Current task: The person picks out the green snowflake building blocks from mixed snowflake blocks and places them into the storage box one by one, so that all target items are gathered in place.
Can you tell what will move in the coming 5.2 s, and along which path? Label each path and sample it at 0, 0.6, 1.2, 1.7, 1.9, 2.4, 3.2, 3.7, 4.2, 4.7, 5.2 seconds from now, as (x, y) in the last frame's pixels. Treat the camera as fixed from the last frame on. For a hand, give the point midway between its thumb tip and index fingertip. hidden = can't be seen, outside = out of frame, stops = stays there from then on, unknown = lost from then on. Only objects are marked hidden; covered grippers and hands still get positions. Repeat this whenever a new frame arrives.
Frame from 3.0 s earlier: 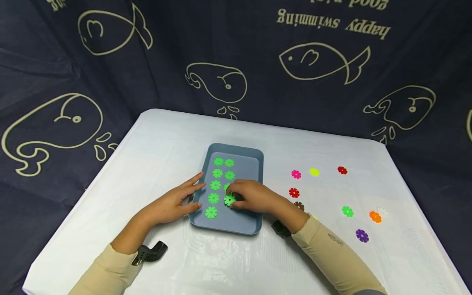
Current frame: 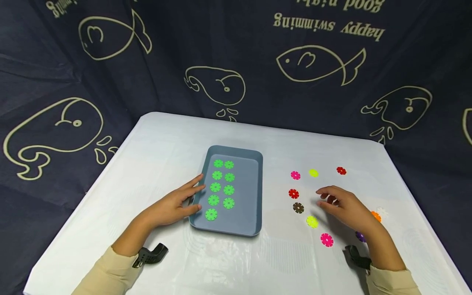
green snowflake block: (347, 211) (347, 211) (347, 212) (347, 213) (348, 213) (348, 210) (343, 210) (339, 209) (334, 209) (328, 206) (313, 201)
right hand: (319, 201) (342, 206) (350, 216) (348, 216) (349, 217) (350, 213) (345, 212) (340, 212) (335, 211) (329, 209) (313, 203)

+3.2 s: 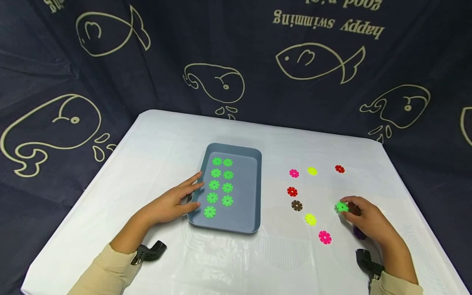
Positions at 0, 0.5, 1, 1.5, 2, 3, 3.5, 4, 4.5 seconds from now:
green snowflake block: (341, 207) (337, 207) (333, 206) (326, 203) (311, 198) (269, 192) (250, 196) (237, 204) hidden
right hand: (343, 210) (338, 210) (333, 209) (327, 207) (311, 201) (269, 196) (251, 201) (237, 207) unknown

